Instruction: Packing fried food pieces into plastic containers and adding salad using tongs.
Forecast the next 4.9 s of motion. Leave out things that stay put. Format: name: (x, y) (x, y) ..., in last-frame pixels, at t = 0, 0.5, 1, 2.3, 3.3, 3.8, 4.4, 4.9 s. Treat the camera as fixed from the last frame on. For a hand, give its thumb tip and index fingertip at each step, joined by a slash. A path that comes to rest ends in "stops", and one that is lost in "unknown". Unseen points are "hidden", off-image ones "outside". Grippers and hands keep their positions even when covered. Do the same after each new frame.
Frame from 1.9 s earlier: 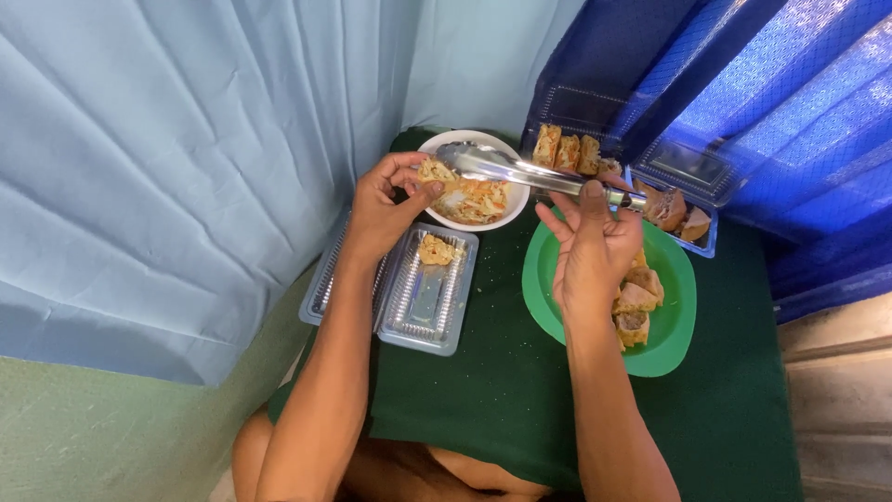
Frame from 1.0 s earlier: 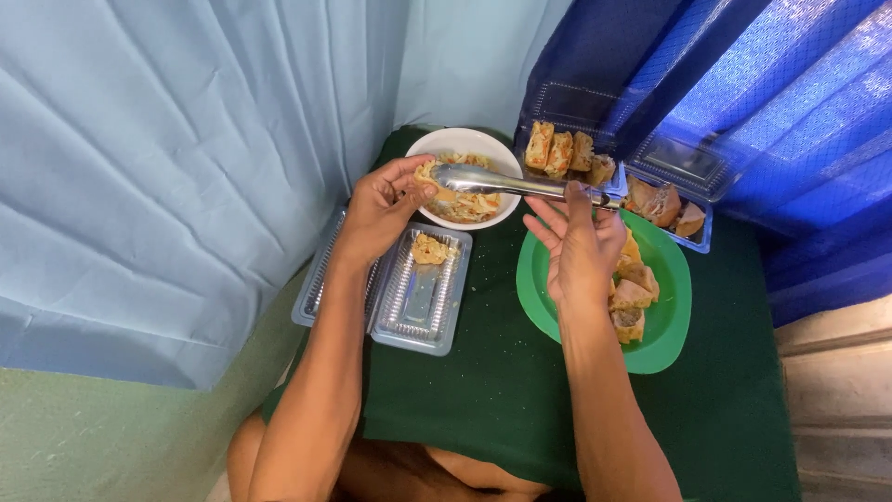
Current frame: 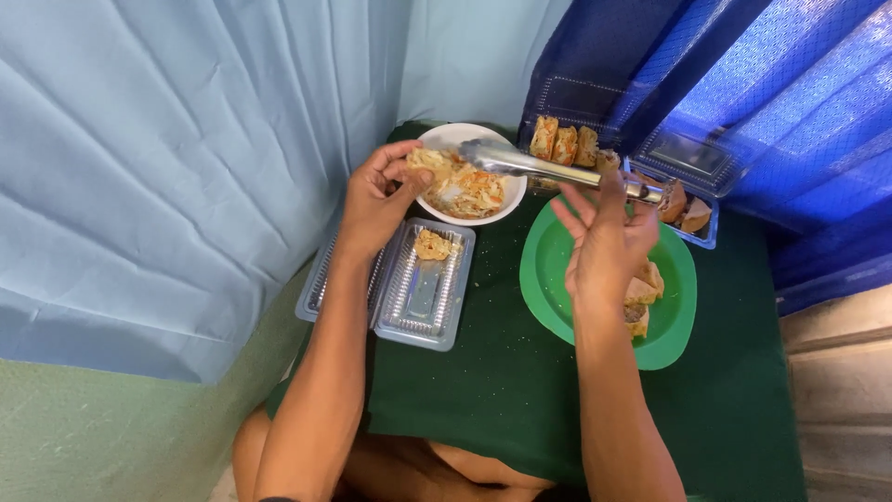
metal tongs: (557, 172) (541, 182) (557, 175) (547, 183) (547, 172) (570, 169) (525, 180) (557, 170)
left hand: (436, 179)/(422, 144) (422, 165)/(407, 143) (429, 174)/(414, 144) (429, 178)/(416, 148) (441, 189)/(427, 155) (416, 166)/(403, 137) (421, 166)/(406, 137) (424, 172)/(412, 142)
right hand: (617, 177)/(616, 179) (559, 181)/(582, 176) (594, 175)/(614, 167) (566, 176)/(588, 168) (607, 170)/(618, 164) (604, 168)/(636, 161) (538, 181)/(558, 174) (597, 170)/(617, 161)

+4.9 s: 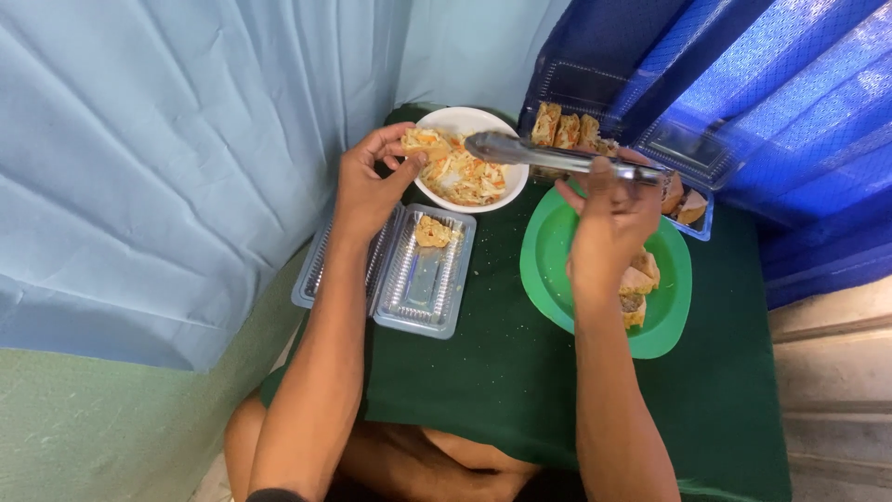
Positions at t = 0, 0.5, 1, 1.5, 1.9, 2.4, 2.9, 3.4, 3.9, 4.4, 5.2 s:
metal tongs: (563, 159) (553, 156) (530, 165) (580, 157) (519, 170) (565, 163) (528, 169) (564, 158) (547, 154) (533, 159) (535, 135)
fried tofu piece: (425, 144) (436, 153) (435, 157) (423, 141) (417, 140) (417, 138) (419, 140) (429, 146) (434, 151) (431, 154) (436, 164)
left hand: (425, 158)/(414, 127) (440, 170)/(426, 137) (445, 176)/(434, 141) (423, 156)/(413, 126) (417, 152)/(406, 125) (417, 151)/(406, 124) (420, 153)/(407, 125) (427, 161)/(416, 130) (437, 169)/(426, 136) (437, 169)/(428, 133) (433, 172)/(432, 139)
right hand: (605, 160)/(625, 151) (607, 156)/(620, 149) (591, 162)/(591, 168) (630, 154)/(648, 157) (525, 163)/(555, 149) (593, 162)/(613, 154) (541, 166)/(564, 155) (612, 159)/(626, 157) (604, 155)/(615, 161) (588, 157)/(593, 160) (567, 124)/(586, 108)

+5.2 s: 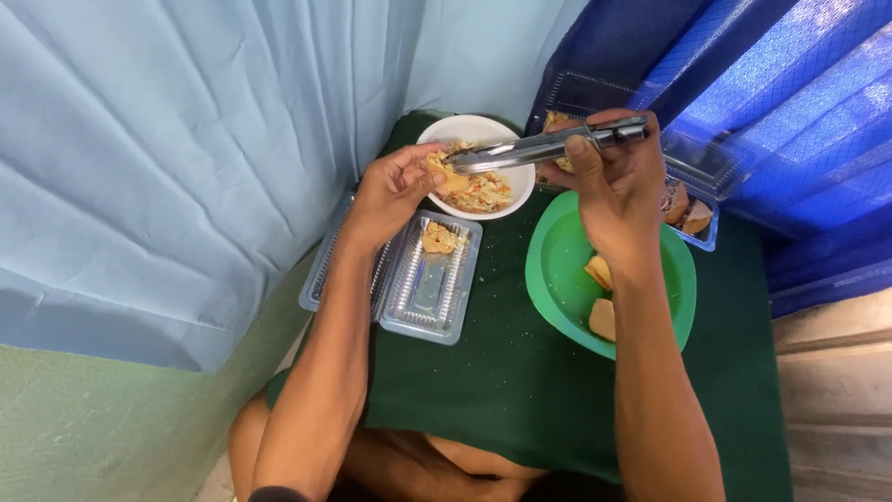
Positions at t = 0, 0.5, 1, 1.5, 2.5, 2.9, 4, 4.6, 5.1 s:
metal tongs: (546, 145) (551, 156) (571, 173) (585, 176) (566, 176) (562, 159) (552, 165) (569, 153) (552, 172)
fried tofu piece: (446, 172) (448, 165) (445, 159) (431, 149) (426, 181) (427, 182) (426, 183) (430, 174) (446, 155)
left hand: (443, 180)/(443, 147) (444, 170)/(439, 140) (438, 175)/(437, 142) (424, 163)/(418, 133) (421, 200)/(420, 165) (422, 204)/(420, 167) (419, 201)/(417, 167) (416, 194)/(415, 161) (438, 175)/(438, 141)
right hand: (578, 135)/(596, 120) (571, 156)/(597, 129) (602, 178)/(635, 167) (629, 177)/(657, 162) (614, 174)/(648, 156) (610, 164)/(645, 139) (594, 163)/(626, 139) (602, 157)/(635, 134) (577, 166)/(605, 157)

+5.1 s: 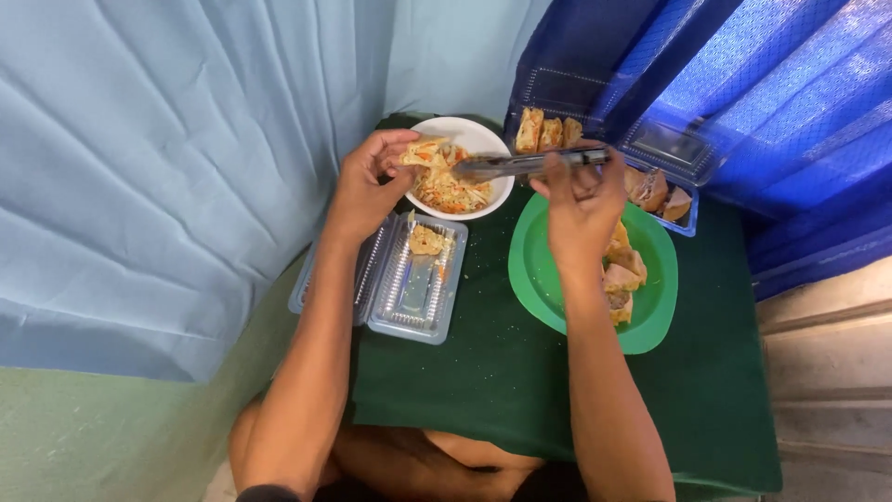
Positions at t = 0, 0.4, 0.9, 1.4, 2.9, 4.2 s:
metal tongs: (530, 163) (547, 148) (536, 151) (520, 163) (513, 167) (519, 155)
right hand: (554, 156)/(581, 145) (606, 148)/(627, 143) (591, 152)/(617, 142) (539, 157)/(575, 144) (532, 164)/(567, 152) (578, 149)/(589, 156)

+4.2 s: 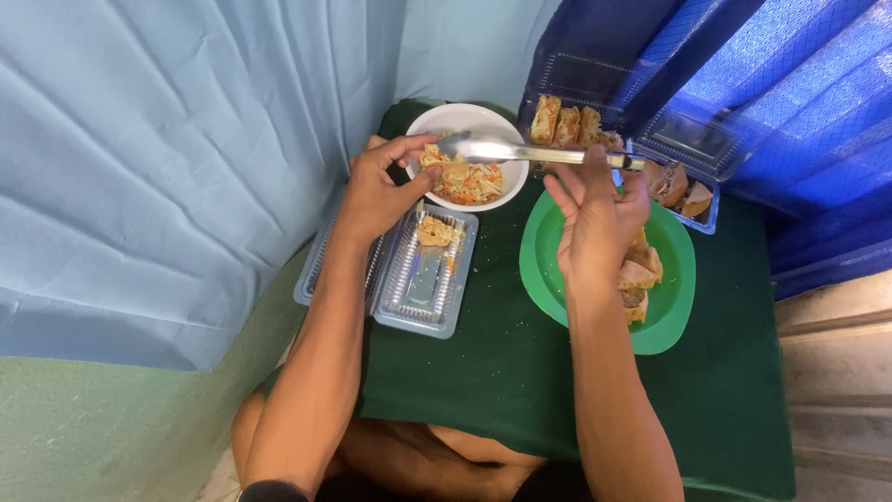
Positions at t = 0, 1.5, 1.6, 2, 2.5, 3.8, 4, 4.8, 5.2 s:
metal tongs: (538, 153) (535, 185) (535, 184) (531, 186) (513, 194) hidden hidden (499, 166) (499, 166)
fried tofu piece: (435, 158) (428, 267) (426, 263) (426, 263) (435, 243) stops
left hand: (439, 177)/(435, 139) (420, 287)/(412, 250) (419, 283)/(410, 246) (422, 284)/(408, 249) (485, 226)/(491, 228) (514, 377)/(505, 331) (497, 383)/(489, 336) (657, 256)/(653, 187) (637, 236)/(647, 233)
right hand: (602, 149)/(611, 156) (593, 193)/(618, 190) (598, 193)/(622, 192) (600, 192)/(619, 193) (553, 219)/(590, 203) (594, 325)/(562, 283) (612, 326)/(608, 279) (645, 297)/(615, 245) (654, 252)/(657, 241)

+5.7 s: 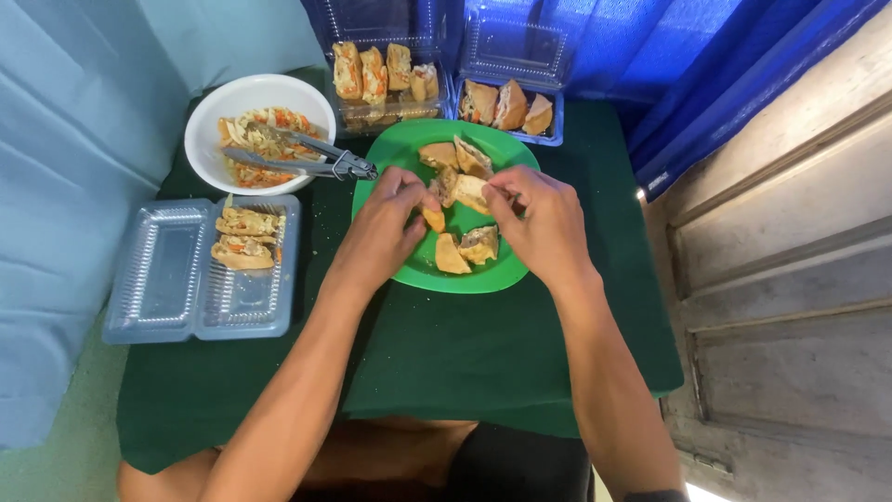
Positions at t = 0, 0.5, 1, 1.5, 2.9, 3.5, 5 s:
metal tongs: (301, 153) (301, 153) (301, 153) (301, 153) (320, 118) stops
fried tofu piece: (474, 192) (490, 180) (452, 200) (439, 196) (134, 91) stops
fried tofu piece: (432, 216) (430, 202) hidden hidden (348, 224) hidden hidden
left hand: (418, 227)/(435, 213) (409, 213)/(421, 201) (437, 216)/(455, 177) (427, 220)/(425, 179) (160, 100)/(147, 83) (161, 101)/(146, 84) (153, 99)/(134, 73)
right hand: (487, 191)/(489, 191) (519, 181)/(509, 169) (480, 196)/(468, 182) (493, 181)/(477, 184) (282, 88)/(303, 86) stops

